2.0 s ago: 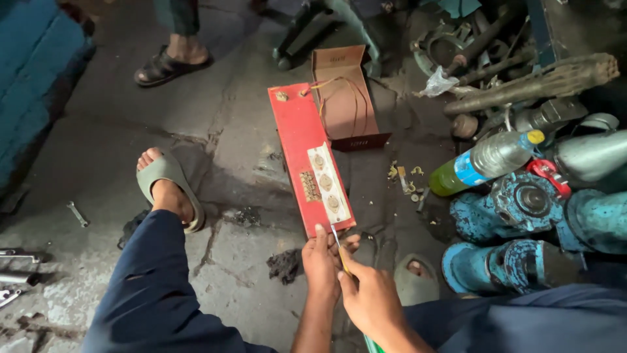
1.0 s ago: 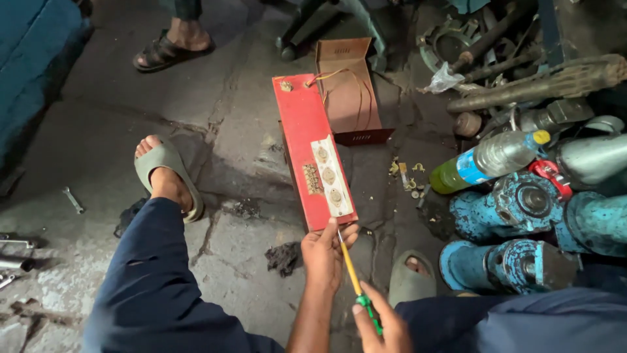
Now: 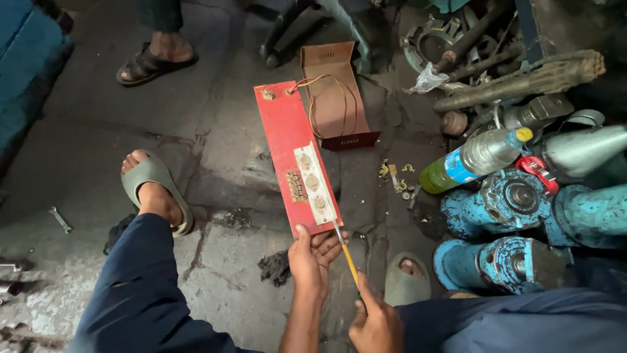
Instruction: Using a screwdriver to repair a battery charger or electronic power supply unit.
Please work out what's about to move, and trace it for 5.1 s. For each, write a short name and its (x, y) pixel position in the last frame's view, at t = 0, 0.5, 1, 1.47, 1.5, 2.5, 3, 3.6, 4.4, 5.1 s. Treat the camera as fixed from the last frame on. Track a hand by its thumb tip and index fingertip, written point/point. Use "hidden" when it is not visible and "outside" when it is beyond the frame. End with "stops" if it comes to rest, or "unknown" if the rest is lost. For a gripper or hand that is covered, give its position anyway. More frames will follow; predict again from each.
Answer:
screwdriver with yellow shaft and green handle: (358, 283) (360, 279) (365, 279) (353, 243) (348, 242) (339, 203) (374, 204) (372, 208) (358, 220) (362, 209)
right hand: (360, 306)/(359, 270) (368, 308)/(365, 279) (372, 309)/(366, 276) (351, 260)/(351, 237) (345, 255)/(347, 238) (318, 174)/(339, 199) (387, 165)/(389, 193) (435, 149)/(406, 199) (390, 184)/(380, 221) (394, 166)/(391, 198)

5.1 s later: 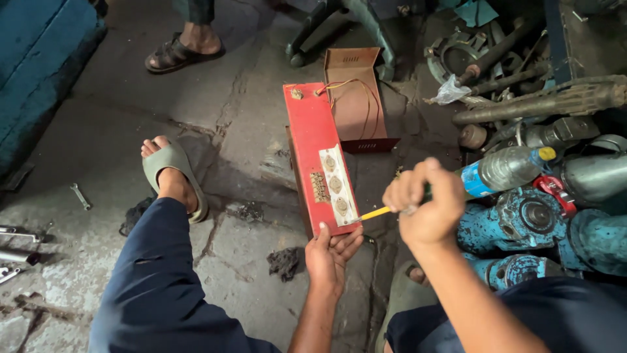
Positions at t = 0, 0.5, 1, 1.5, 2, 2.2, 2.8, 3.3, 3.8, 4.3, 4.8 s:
screwdriver with yellow shaft and green handle: (394, 207) (381, 218) (391, 211) (415, 213) (390, 215) (388, 217) (388, 213) (406, 202) (394, 210) (398, 218) (368, 237)
left hand: (321, 225)/(340, 221) (322, 223)/(342, 219) (318, 222)/(339, 218) (319, 222)/(339, 218) (319, 223)/(340, 219) (319, 222)/(341, 219) (320, 223)/(341, 220) (319, 222)/(340, 219) (321, 224)/(342, 221) (322, 223)/(342, 220) (342, 230)/(349, 227)
right hand: (429, 168)/(424, 198) (383, 201)/(390, 229) (415, 180)/(411, 205) (444, 188)/(443, 218) (419, 187)/(415, 219) (408, 190)/(410, 222) (415, 183)/(412, 213) (454, 165)/(446, 191) (440, 169)/(435, 195) (439, 200)/(430, 222) (396, 243)/(394, 257)

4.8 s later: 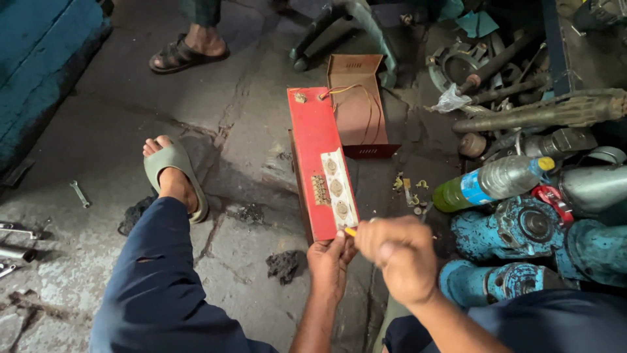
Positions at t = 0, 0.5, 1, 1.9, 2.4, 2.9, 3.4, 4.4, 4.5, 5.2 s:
screwdriver with yellow shaft and green handle: (366, 240) (347, 275) (351, 268) (351, 275) (355, 267) (356, 266) (359, 267) (351, 278) (350, 275) (361, 279)
right hand: (394, 247)/(392, 261) (328, 334)/(343, 325) (334, 307)/(345, 316) (333, 316)/(346, 316) (343, 302)/(351, 309) (350, 297)/(355, 305) (360, 299)/(362, 311) (338, 318)/(347, 323) (344, 310)/(349, 314) (355, 316)/(362, 324)

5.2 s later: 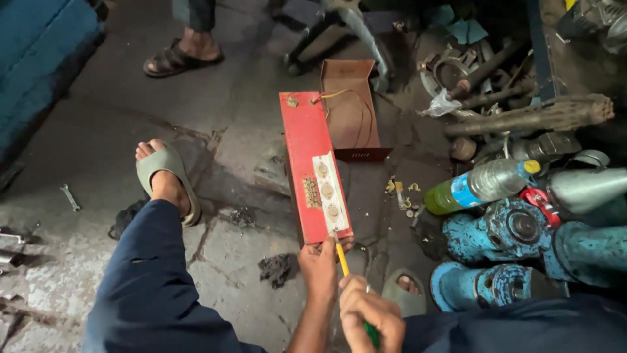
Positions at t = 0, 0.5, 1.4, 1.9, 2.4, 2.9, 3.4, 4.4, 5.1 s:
screwdriver with yellow shaft and green handle: (351, 284) (347, 285) (362, 260) (361, 268) (359, 285) (354, 288) (351, 281) stops
left hand: (329, 234)/(338, 230) (332, 234)/(340, 234) (316, 252)/(317, 240) (328, 261)/(327, 252) (329, 269)/(315, 253) (328, 238)/(312, 225) (326, 236)/(312, 227) (327, 236)/(305, 224) (328, 235)/(312, 225)
right hand: (343, 322)/(351, 329) (336, 323)/(346, 329) (365, 277)/(367, 259) (368, 287)/(372, 276) (368, 311)/(364, 287) (363, 310)/(357, 289) (354, 304)/(351, 277) stops

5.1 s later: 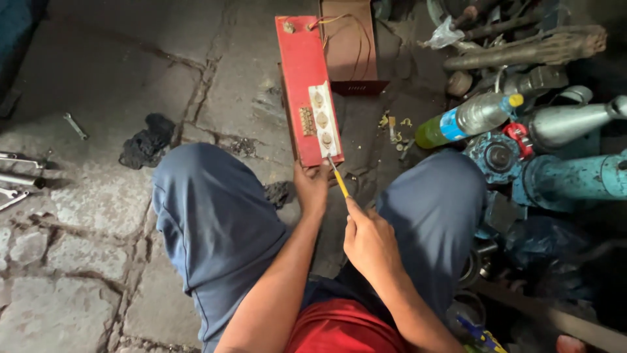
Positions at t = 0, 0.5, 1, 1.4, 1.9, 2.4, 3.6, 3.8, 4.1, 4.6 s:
screwdriver with yellow shaft and green handle: (349, 199) (350, 196) (349, 194) (348, 193) (348, 192) (345, 184) (351, 195) (350, 184) stops

